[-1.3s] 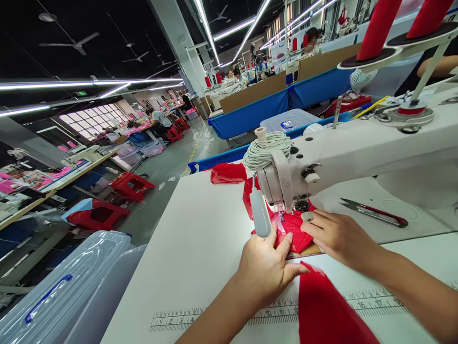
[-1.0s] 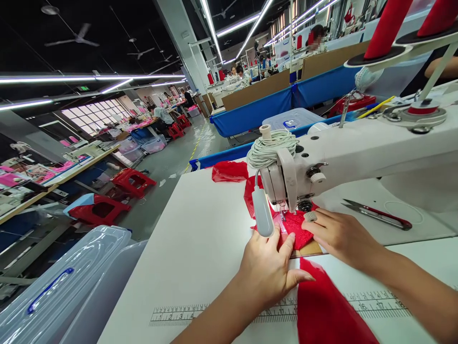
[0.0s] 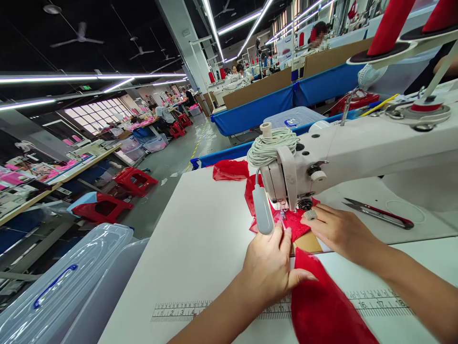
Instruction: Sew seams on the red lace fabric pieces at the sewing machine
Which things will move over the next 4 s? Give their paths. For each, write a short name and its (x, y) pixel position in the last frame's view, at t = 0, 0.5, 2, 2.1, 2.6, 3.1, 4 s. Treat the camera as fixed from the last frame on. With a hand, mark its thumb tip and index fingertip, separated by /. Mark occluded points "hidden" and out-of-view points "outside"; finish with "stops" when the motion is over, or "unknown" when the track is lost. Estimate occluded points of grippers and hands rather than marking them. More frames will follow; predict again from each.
red lace and mesh fabric piece: (289, 222) (289, 219) (252, 191) stops
red lace and mesh fabric piece: (322, 304) (322, 304) (318, 294) (319, 291) (316, 286) stops
left hand: (323, 285)/(291, 235) (280, 236)/(282, 242) (293, 241)/(289, 243) (307, 254)/(294, 241) (320, 275)/(292, 234) (319, 270)/(289, 228) (325, 278)/(294, 236)
right hand: (314, 222)/(308, 229) (317, 220)/(314, 232) (305, 227)/(309, 237) (307, 227)/(308, 236) (306, 227)/(310, 237) (313, 223)/(306, 229) (309, 235)/(294, 235)

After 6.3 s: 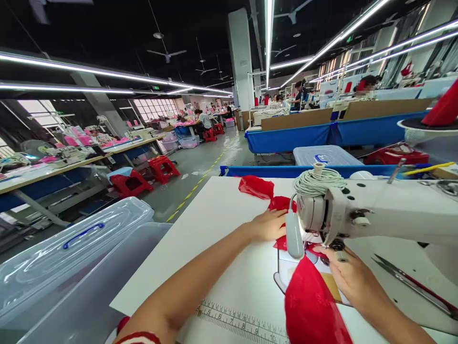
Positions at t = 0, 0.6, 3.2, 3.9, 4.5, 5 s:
red lace and mesh fabric piece: (312, 306) (312, 306) outside outside (322, 340) outside
right hand: (335, 259)/(315, 254) (337, 252)/(333, 256) unknown

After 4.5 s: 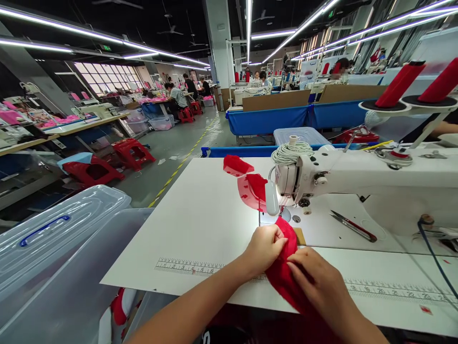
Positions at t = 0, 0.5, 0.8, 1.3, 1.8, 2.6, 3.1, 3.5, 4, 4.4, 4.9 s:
red lace and mesh fabric piece: (288, 265) (304, 268) (302, 274) (298, 265) (298, 262) (297, 261) (296, 260) (297, 259) (298, 259) (296, 258) (297, 254)
left hand: (284, 238)/(279, 244) (276, 248)/(285, 249) (275, 245)/(285, 248) (274, 225)/(281, 227) (271, 224)/(281, 220) (268, 218)/(279, 221) (272, 218)/(279, 221) (289, 243)/(274, 248) (299, 266)/(284, 233) (298, 264)/(286, 228) (296, 250)/(284, 221)
right hand: (296, 259)/(290, 262) (329, 233)/(321, 224) (294, 235)/(285, 239) (303, 240)/(284, 232) (304, 236)/(285, 229) (301, 232)/(286, 229) (299, 228)/(285, 226) (301, 239)/(285, 228) (306, 240)/(292, 237) (307, 239)/(293, 236) (304, 231)/(289, 227)

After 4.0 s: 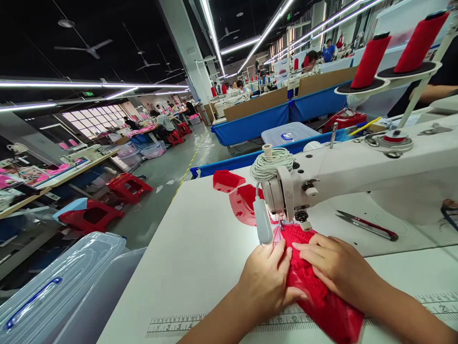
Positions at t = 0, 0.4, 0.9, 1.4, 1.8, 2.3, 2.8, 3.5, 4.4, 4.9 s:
red lace and mesh fabric piece: (315, 284) (312, 282) (312, 276) (314, 278) (313, 275) (311, 273) (308, 266) (309, 266) (309, 265) (307, 269)
left hand: (315, 306)/(291, 255) (314, 300)/(291, 248) (307, 281)/(287, 240) (304, 278)/(289, 256) (313, 301)/(292, 250) (312, 297)/(289, 247) (306, 282)/(287, 239) (306, 284)/(288, 247) (306, 279)/(288, 253) (292, 276)/(292, 286)
right hand: (318, 260)/(300, 260) (319, 258)/(301, 258) (313, 248)/(295, 245) (308, 254)/(300, 260) (314, 249)/(302, 257) (313, 247)/(300, 252) (313, 243)/(294, 243) (309, 246)/(293, 246) (316, 246)/(290, 240) (322, 259)/(307, 261)

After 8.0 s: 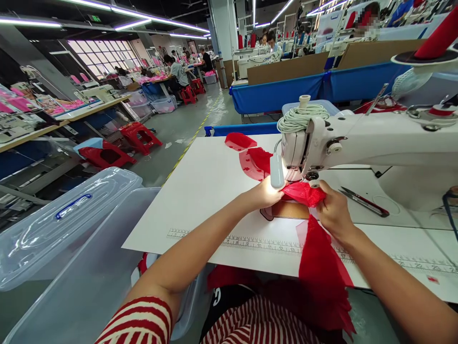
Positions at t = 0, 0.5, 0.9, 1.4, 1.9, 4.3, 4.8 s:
red lace and mesh fabric piece: (302, 194) (304, 195) (295, 209) (298, 214) (295, 215) (303, 189) (306, 191)
left hand: (281, 193)/(281, 195) (285, 196)/(279, 199) (278, 203)/(278, 212) (287, 207)/(290, 206) (280, 209)/(289, 203) (278, 185)/(277, 189) (277, 191)/(283, 195)
right hand: (312, 194)/(313, 197) (316, 192)/(311, 193) (309, 206)/(307, 216) (310, 205)/(302, 214) (311, 205)/(303, 211) (328, 201)/(317, 181) unknown

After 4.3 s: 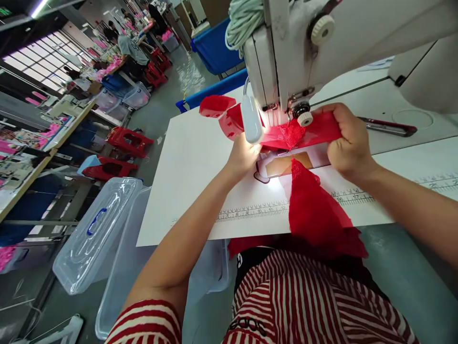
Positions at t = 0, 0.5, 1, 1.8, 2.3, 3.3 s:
red lace and mesh fabric piece: (295, 133) (299, 135) (303, 146) (294, 156) (293, 144) (293, 162)
left hand: (263, 139)/(262, 144) (264, 147)/(272, 150) (271, 163)/(273, 164) (267, 163)/(274, 166) (283, 162)/(279, 161) (292, 184)/(283, 161)

